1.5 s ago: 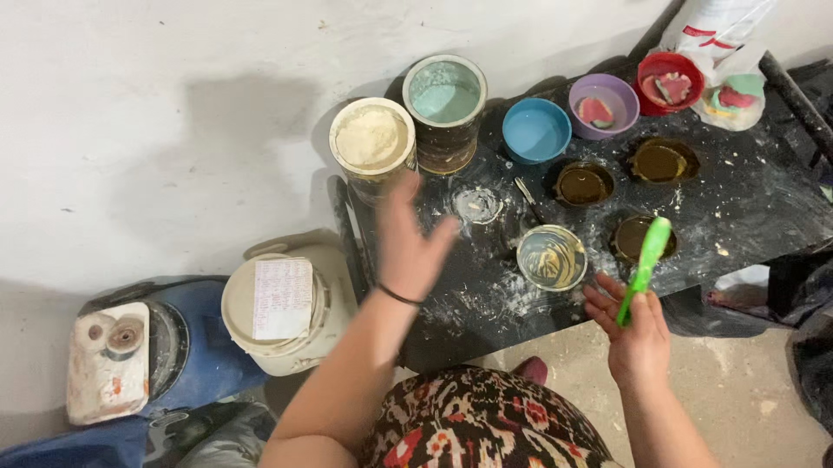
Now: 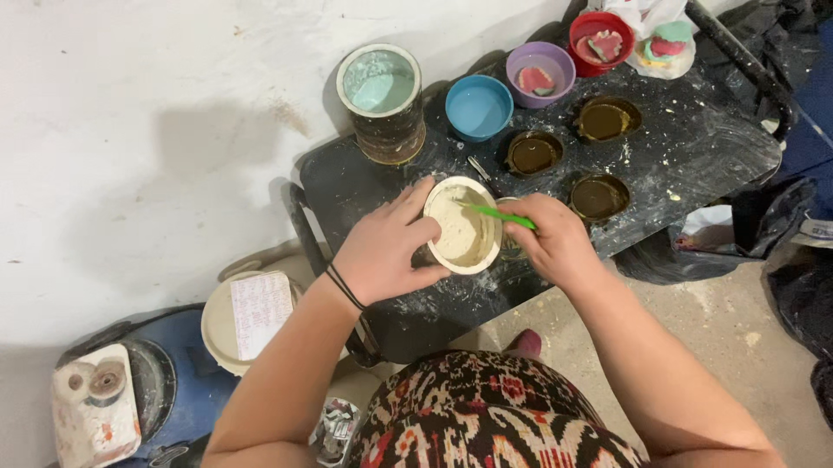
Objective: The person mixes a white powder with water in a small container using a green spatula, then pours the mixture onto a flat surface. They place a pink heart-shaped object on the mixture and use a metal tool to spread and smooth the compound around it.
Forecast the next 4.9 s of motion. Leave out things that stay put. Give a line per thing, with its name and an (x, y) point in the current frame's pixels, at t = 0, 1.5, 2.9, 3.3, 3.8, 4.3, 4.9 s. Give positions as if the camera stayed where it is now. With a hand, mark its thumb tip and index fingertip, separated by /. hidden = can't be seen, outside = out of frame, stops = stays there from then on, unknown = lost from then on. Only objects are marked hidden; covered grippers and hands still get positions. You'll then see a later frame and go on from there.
tall canister of cream-white powder: (454, 230) (450, 219) (450, 218) (455, 220) (465, 229) (464, 227) (444, 217)
green spatula: (495, 213) (542, 230) (570, 200) (559, 212) (500, 231) (516, 221) (539, 224)
left hand: (446, 272)/(430, 240) (447, 260)/(429, 238) (450, 261)/(433, 240) (456, 263)/(440, 239) (469, 276)/(457, 250) (469, 273)/(456, 246) (441, 260)/(425, 239)
right hand: (505, 225)/(499, 207) (545, 246)/(544, 232) (621, 185)/(605, 193) (582, 230)/(574, 213) (512, 214)/(504, 218) (548, 202)/(536, 205) (550, 221)/(548, 213)

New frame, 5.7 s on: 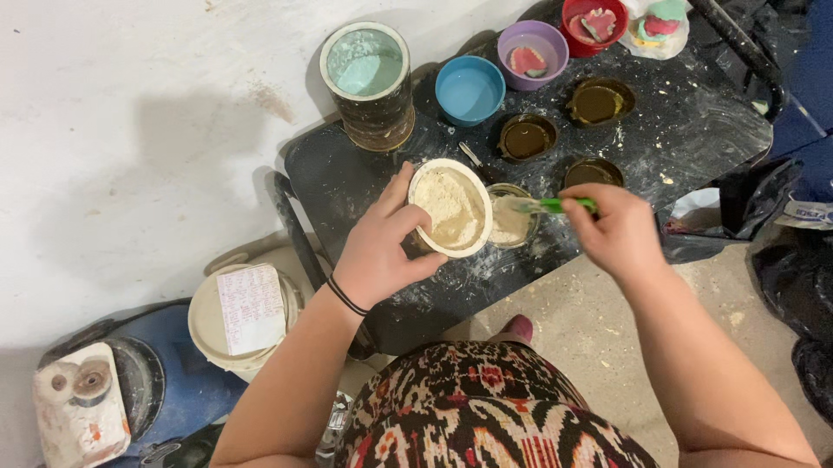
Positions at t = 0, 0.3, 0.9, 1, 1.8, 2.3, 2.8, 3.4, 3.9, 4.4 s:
tall canister of cream-white powder: (442, 212) (445, 215) (454, 220) (453, 221) (386, 207) (334, 166) stops
green spatula: (547, 205) (540, 214) (497, 227) (507, 218) (566, 208) (535, 208) stops
small clear mixing cup: (510, 216) (510, 216) (510, 216) (510, 216) (510, 216) (510, 216) (491, 201) (493, 207) (496, 212) (494, 216)
blue plastic bowl: (470, 90) (470, 90) (470, 90) (470, 90) (470, 90) (470, 90) (470, 90) (469, 84) (545, 160) (549, 184)
left hand: (442, 256)/(424, 233) (447, 258)/(429, 235) (455, 268)/(442, 243) (455, 270)/(442, 243) (385, 235)/(362, 224) (336, 197)/(306, 181) (457, 221)/(450, 202) (459, 229)/(457, 199) (462, 226)/(462, 197) (485, 258)/(462, 201)
right hand: (566, 207)/(563, 200) (557, 213)/(555, 203) (514, 210)/(508, 207) (530, 200)/(525, 197) (565, 212)/(562, 203) (563, 175)/(548, 179) (520, 172)/(521, 170) (487, 124)/(492, 107) (561, 203)/(571, 180) (563, 231)/(574, 217)

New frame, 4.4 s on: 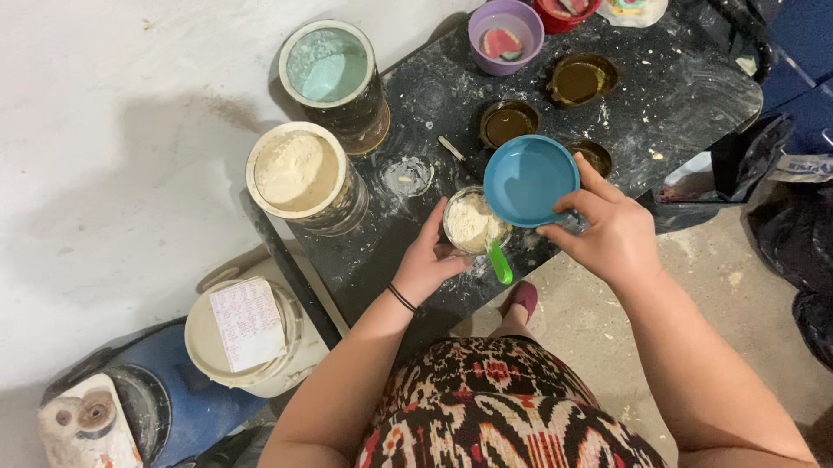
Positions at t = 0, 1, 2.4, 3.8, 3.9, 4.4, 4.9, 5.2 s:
green spatula: (498, 259) (498, 259) (498, 259) (498, 259) (508, 239) (510, 238) (506, 226) (509, 209)
blue plastic bowl: (531, 181) (520, 182) (519, 179) (432, 72) stops
left hand: (473, 260)/(444, 201) (474, 256)/(442, 202) (475, 256)/(442, 202) (476, 255)/(445, 184) (482, 255)/(450, 183) (484, 258)/(455, 188) (484, 256)/(457, 194) (484, 255)/(460, 198)
right hand: (551, 225)/(561, 210) (542, 220)/(551, 208) (543, 218)/(552, 205) (485, 283)/(480, 247) (497, 254)/(495, 230) (501, 247)/(490, 237) (496, 240)/(490, 226) (494, 222)/(490, 209)

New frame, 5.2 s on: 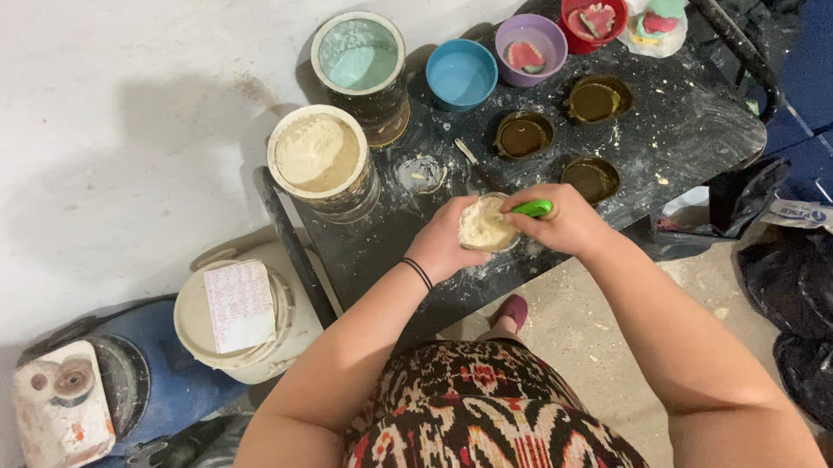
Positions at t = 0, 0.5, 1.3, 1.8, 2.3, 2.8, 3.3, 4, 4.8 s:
green spatula: (525, 211) (521, 232) (522, 248) stops
blue plastic bowl: (461, 74) (461, 74) (464, 72) (547, 154) (544, 188) (533, 190) (534, 188) (517, 124) (458, 81)
left hand: (493, 255)/(474, 198) (492, 253)/(476, 199) (430, 316)/(409, 266) (465, 310)/(460, 272) (475, 327)/(475, 290) (471, 330)/(471, 295) (473, 334)/(473, 298) (463, 325)/(464, 293) (484, 270)/(455, 194)
right hand: (506, 224)/(503, 211) (511, 240)/(499, 229) (473, 115)/(484, 107) (560, 207)/(572, 191) (553, 228)/(565, 219) (548, 228)/(559, 221) (548, 225)/(560, 220) (530, 165)/(543, 153) (539, 236)/(511, 186)

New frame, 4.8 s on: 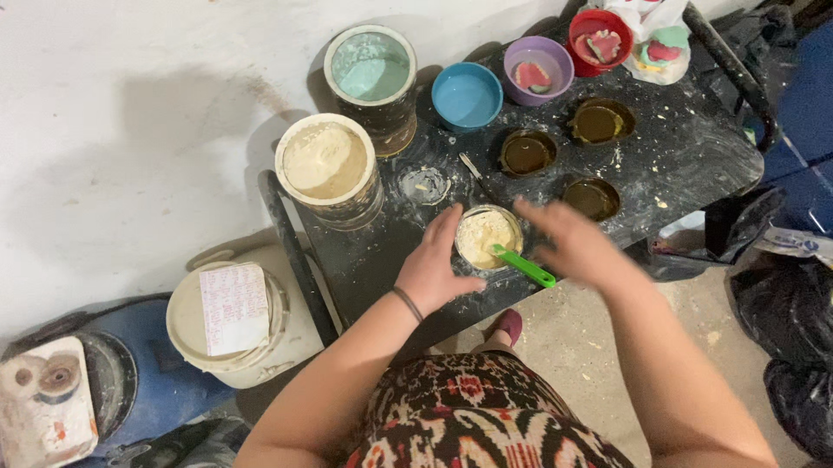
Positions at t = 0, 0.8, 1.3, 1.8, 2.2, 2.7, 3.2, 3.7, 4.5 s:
green spatula: (522, 264) (516, 252) (516, 235) (514, 227) (508, 237) (507, 233) (514, 228) (518, 229) (524, 263)
left hand: (486, 284)/(459, 207) (497, 278)/(477, 208) (497, 263)/(480, 219) (495, 269)/(475, 215) (498, 273)/(480, 213) (493, 268)/(479, 222) (496, 272)/(478, 220) (494, 260)/(482, 221) (435, 333)/(432, 298)
right hand: (540, 253)/(514, 202) (499, 267)/(492, 257) (490, 250)/(489, 238) (496, 241)/(493, 230) (488, 251)/(484, 243) (483, 243)/(480, 235) (492, 236)/(489, 231) (494, 237)/(489, 230) (472, 132)/(481, 126)

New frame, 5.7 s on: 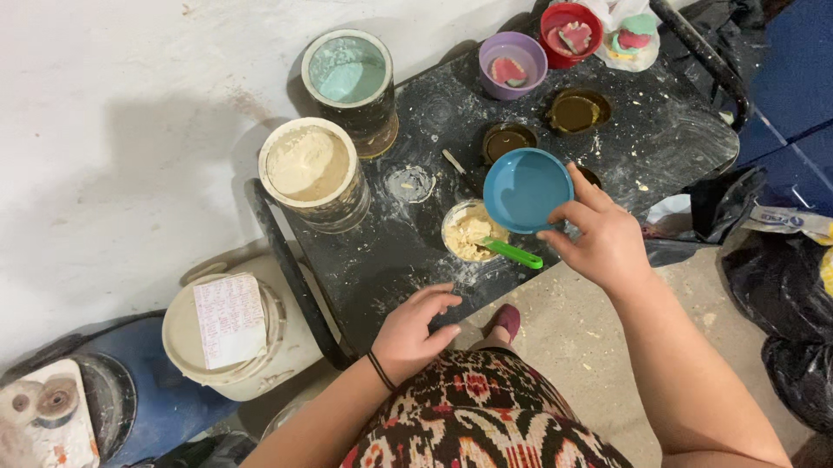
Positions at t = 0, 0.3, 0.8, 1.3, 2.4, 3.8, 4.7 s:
green spatula: (509, 251) (509, 251) (509, 251) (509, 251) (509, 251) (513, 246) (526, 233)
blue plastic bowl: (528, 191) (523, 193) (520, 193) (518, 194) (451, 101) (443, 91) (443, 91)
left hand: (457, 327)/(458, 305) (456, 326)/(458, 301) (458, 324)/(458, 300) (456, 324)/(458, 300) (454, 289)/(455, 264) (484, 266)/(462, 203) (481, 265)/(459, 204)
right hand: (548, 227)/(554, 220) (542, 231)/(549, 222) (539, 230)/(546, 221) (539, 229)/(546, 221) (460, 131)/(469, 125) (493, 262)/(489, 251) (506, 242)/(503, 236)

